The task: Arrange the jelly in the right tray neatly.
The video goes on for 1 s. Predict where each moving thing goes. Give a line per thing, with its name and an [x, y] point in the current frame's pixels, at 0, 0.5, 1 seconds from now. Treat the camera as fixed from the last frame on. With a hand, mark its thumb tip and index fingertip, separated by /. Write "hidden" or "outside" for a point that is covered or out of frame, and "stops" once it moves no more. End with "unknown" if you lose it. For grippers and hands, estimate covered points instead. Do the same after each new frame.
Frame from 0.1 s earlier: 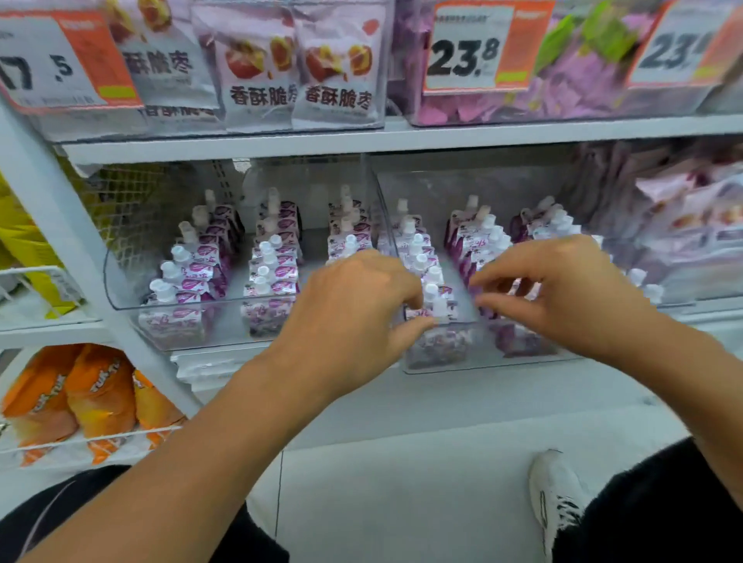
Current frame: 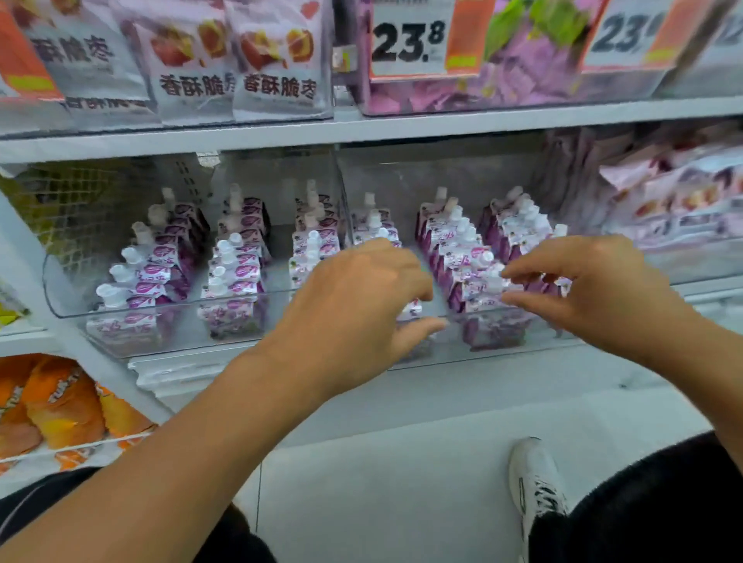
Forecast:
clear plastic tray of jelly pouches: [468, 258] [484, 259] [475, 233]
left hand: [443, 327]/[417, 305] [480, 338]/[467, 332] [473, 269]/[457, 268]
right hand: [505, 303]/[505, 283] [559, 316]/[576, 316] [531, 268]/[545, 272]

